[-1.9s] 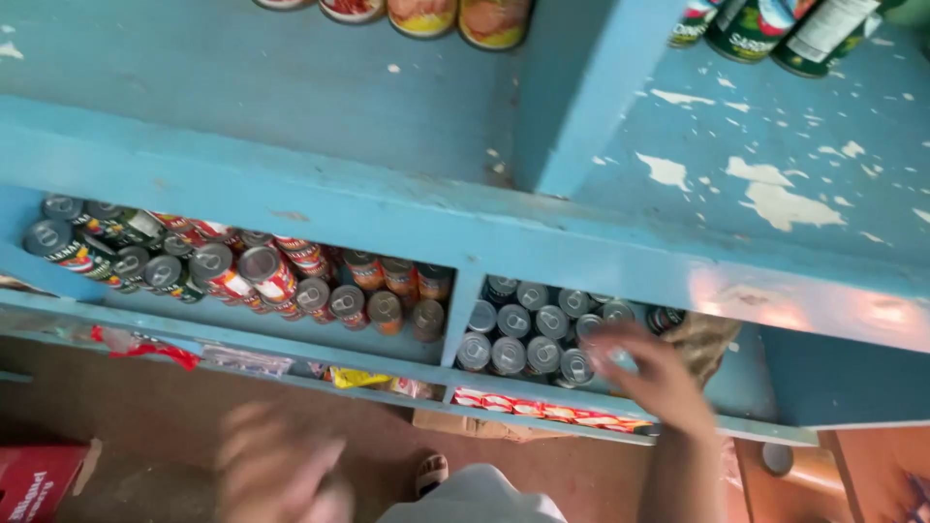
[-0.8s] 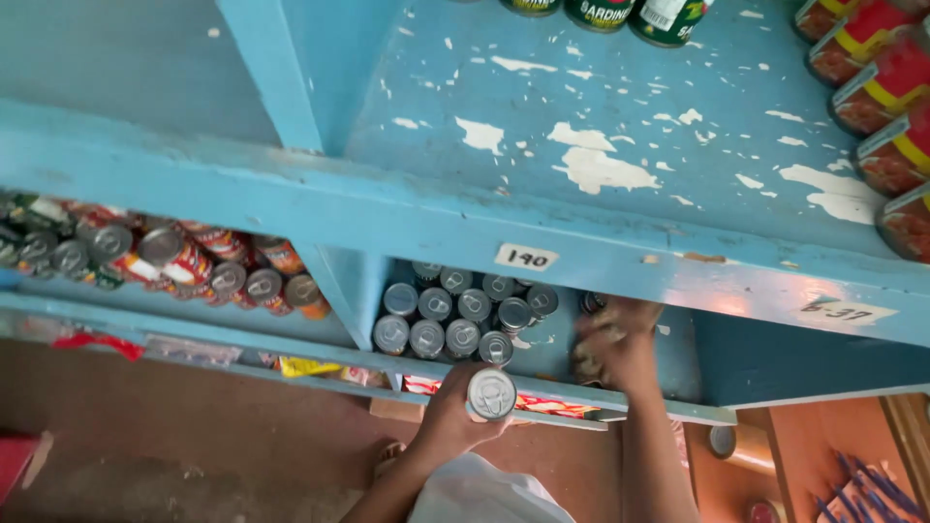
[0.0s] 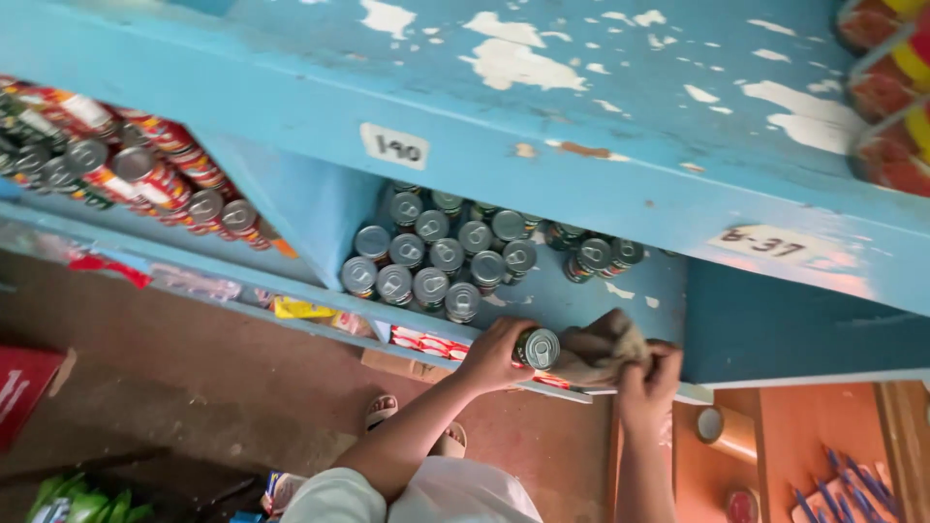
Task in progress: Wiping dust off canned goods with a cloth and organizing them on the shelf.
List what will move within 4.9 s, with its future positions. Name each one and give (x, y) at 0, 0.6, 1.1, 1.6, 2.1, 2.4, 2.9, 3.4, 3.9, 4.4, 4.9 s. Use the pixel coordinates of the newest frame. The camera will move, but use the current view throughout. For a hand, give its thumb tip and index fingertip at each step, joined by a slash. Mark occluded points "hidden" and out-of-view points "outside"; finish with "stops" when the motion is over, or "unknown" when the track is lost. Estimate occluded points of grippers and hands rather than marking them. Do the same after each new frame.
green sardine can: (536, 349) (522, 327) (531, 327) (536, 327) (539, 340) (538, 352) (533, 342) (546, 383) (552, 431) (524, 476) (496, 452)
gray-brown cloth: (602, 350) (539, 338) (546, 345) (527, 383) (554, 383) (557, 423) (535, 406) (570, 479) (580, 519) outside (491, 516)
left hand: (529, 372)/(535, 327) (531, 347)/(531, 310) (539, 341)/(539, 311) (530, 338)/(532, 308) (541, 357)/(540, 318) (544, 361)/(545, 325) (530, 355)/(537, 318) (540, 399)/(557, 361) (536, 447)/(576, 417) (509, 482)/(553, 467) (480, 459)/(526, 448)
right hand: (641, 366)/(647, 351) (533, 352)/(547, 320) (539, 359)/(554, 327) (531, 378)/(544, 339) (555, 387)/(561, 357) (555, 391)/(556, 365) (541, 382)/(551, 341) (564, 437)/(582, 393) (537, 509)/(574, 469) outside/(535, 501) (456, 521)/(509, 484)

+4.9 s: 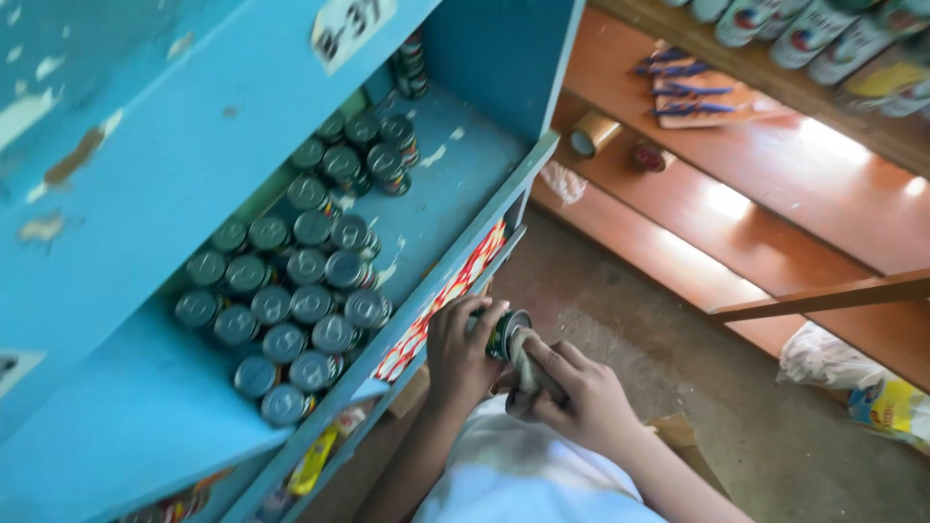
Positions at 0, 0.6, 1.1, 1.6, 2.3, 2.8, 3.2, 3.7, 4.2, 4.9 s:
green sardine can: (503, 334) (473, 367) (479, 378) (479, 381) (478, 377) (461, 382) (468, 378) (474, 377) (471, 373) (475, 367)
gray-brown cloth: (526, 373) (503, 395) (501, 418) (518, 398) (510, 445) (549, 397) (522, 419) (538, 409) (520, 417) (527, 449)
left hand: (503, 351)/(509, 305) (495, 380)/(472, 333) (501, 379)/(474, 343) (496, 381)/(472, 345) (501, 378)/(477, 348) (476, 364)/(457, 359) (476, 355)/(481, 367) (478, 355)/(489, 364) (477, 351)/(483, 357) (503, 369)/(493, 368)
right hand: (540, 400)/(530, 336) (517, 418)/(508, 360) (524, 440)/(494, 405) (540, 413)/(522, 365) (531, 460)/(499, 410) (538, 422)/(558, 382) (531, 429)/(525, 388) (530, 418)/(526, 389) (517, 432)/(502, 402) (528, 442)/(517, 412)

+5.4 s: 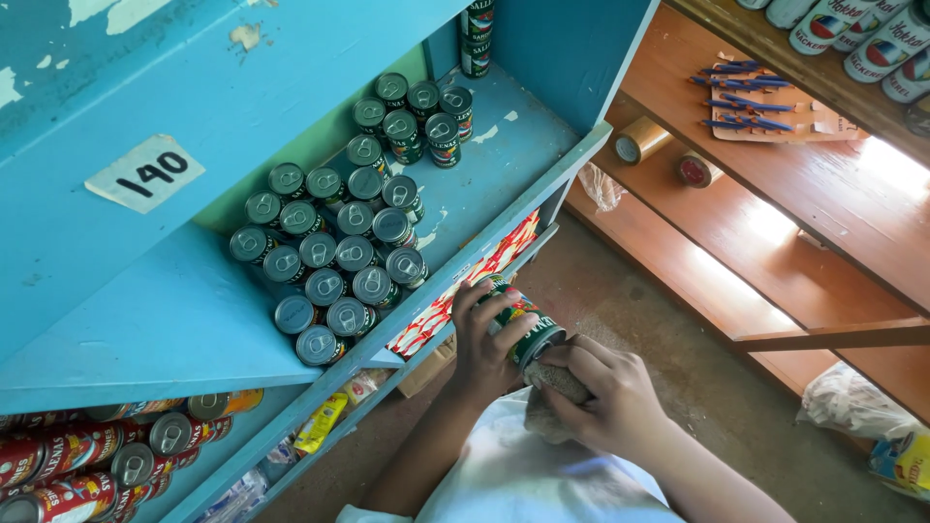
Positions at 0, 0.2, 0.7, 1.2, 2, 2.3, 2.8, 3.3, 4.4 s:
green sardine can: (520, 325) (525, 327) (531, 340) (541, 341) (512, 330) (522, 331) (526, 332) (531, 337) (520, 332)
gray-brown cloth: (554, 395) (554, 388) (564, 382) (561, 366) (583, 366) (587, 358) (601, 374) (563, 381) (580, 372)
left hand: (549, 343)/(534, 320) (548, 337)/(536, 314) (555, 348)/(540, 311) (553, 354)/(550, 308) (526, 333)/(510, 296) (541, 342)/(531, 303) (548, 336)/(528, 300) (542, 343)/(534, 304) (540, 337)/(523, 299)
right hand: (551, 396)/(546, 362) (558, 372)/(567, 354) (578, 360)/(594, 342) (569, 378)/(570, 348) (586, 366)/(589, 333) (556, 371)/(548, 349) (554, 379)/(551, 352) (557, 386)/(558, 360) (586, 380)/(594, 334)

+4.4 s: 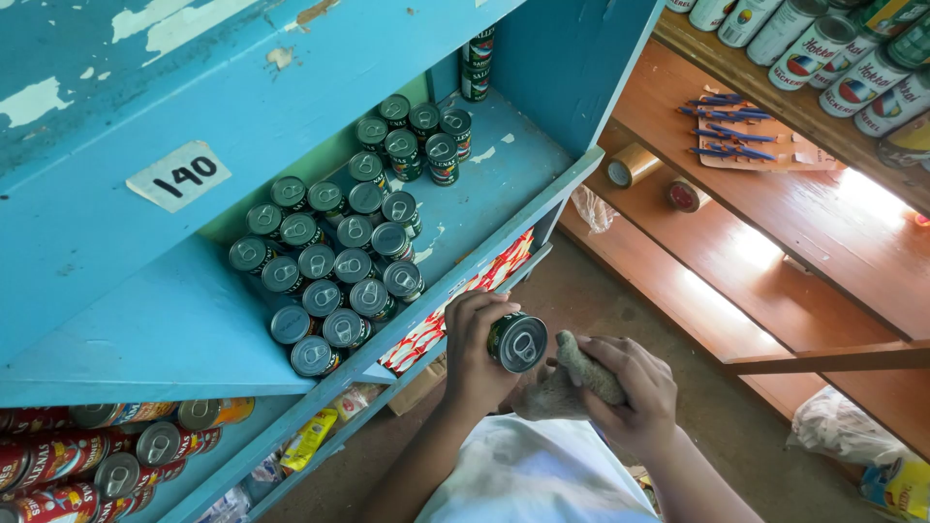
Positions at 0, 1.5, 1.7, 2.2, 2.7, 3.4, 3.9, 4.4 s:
gray-brown cloth: (573, 379) (554, 402) (578, 363) (547, 404) (566, 371) (581, 382) (562, 371) (566, 385)
right hand: (579, 387)/(586, 342) (556, 399)/(552, 377) (578, 362)/(578, 334) (549, 403)/(536, 376) (569, 347)/(571, 321) (544, 376)/(535, 353) (548, 374)/(537, 343) (553, 371)/(542, 342)

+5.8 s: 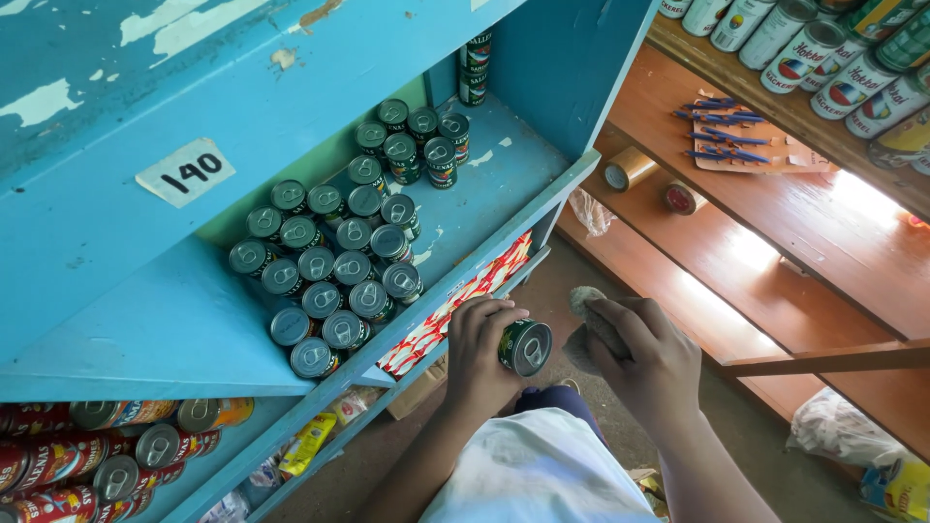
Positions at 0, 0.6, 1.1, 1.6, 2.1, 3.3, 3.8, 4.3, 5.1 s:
green sardine can: (522, 346) (518, 344) (519, 341) (521, 344) (521, 345) (516, 347) (512, 343) (510, 341) (504, 337)
gray-brown cloth: (594, 328) (586, 414) (565, 385) (568, 382) (581, 374) (562, 403) (562, 391) (566, 398) (554, 407)
left hand: (552, 352)/(528, 311) (521, 347)/(521, 311) (526, 347)/(522, 311) (531, 352)/(524, 312) (527, 351)/(523, 314) (536, 351)/(520, 318) (527, 337)/(529, 328) (536, 340)/(525, 329) (528, 335)/(517, 330)
right hand: (595, 336)/(598, 305) (573, 388)/(553, 360) (575, 368)/(562, 337) (563, 373)/(556, 348) (577, 381)/(566, 348) (584, 386)/(585, 350) (552, 396)/(547, 365) (569, 392)/(570, 363) (561, 411)/(556, 379)

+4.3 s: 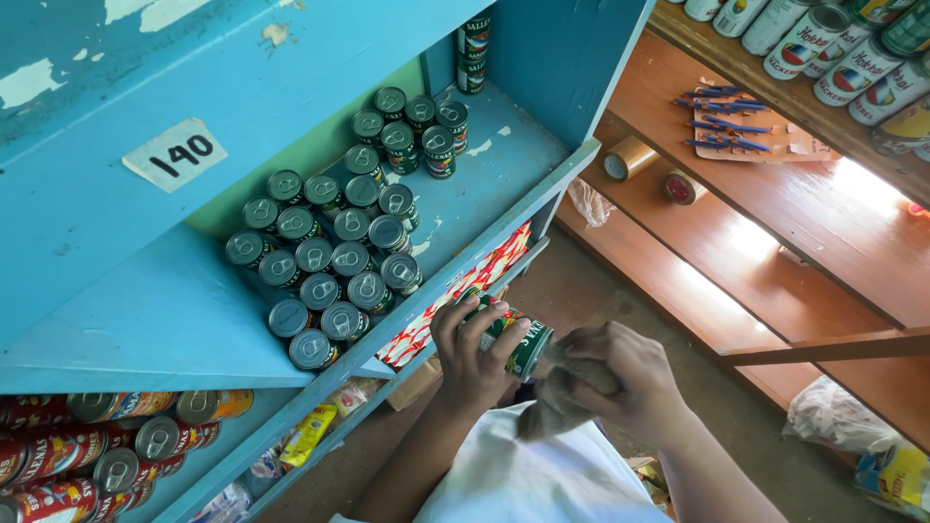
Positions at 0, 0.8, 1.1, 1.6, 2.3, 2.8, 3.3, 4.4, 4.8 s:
gray-brown cloth: (567, 392) (554, 402) (558, 395) (566, 392) (549, 398) (549, 403) (554, 400) (569, 366) (546, 379)
left hand: (536, 334)/(526, 323) (528, 328)/(517, 323) (531, 332)/(515, 324) (533, 341)/(501, 316) (529, 334)/(514, 321) (524, 329)/(516, 325) (535, 337)/(526, 328) (515, 333)/(506, 297) (529, 337)/(533, 311)
right hand: (569, 386)/(571, 357) (561, 405)/(556, 373) (542, 405)/(542, 373) (553, 405)/(565, 375) (537, 410)/(528, 375) (539, 408)/(529, 378) (546, 407)/(537, 376) (558, 364)/(562, 336) (544, 364)/(547, 339)

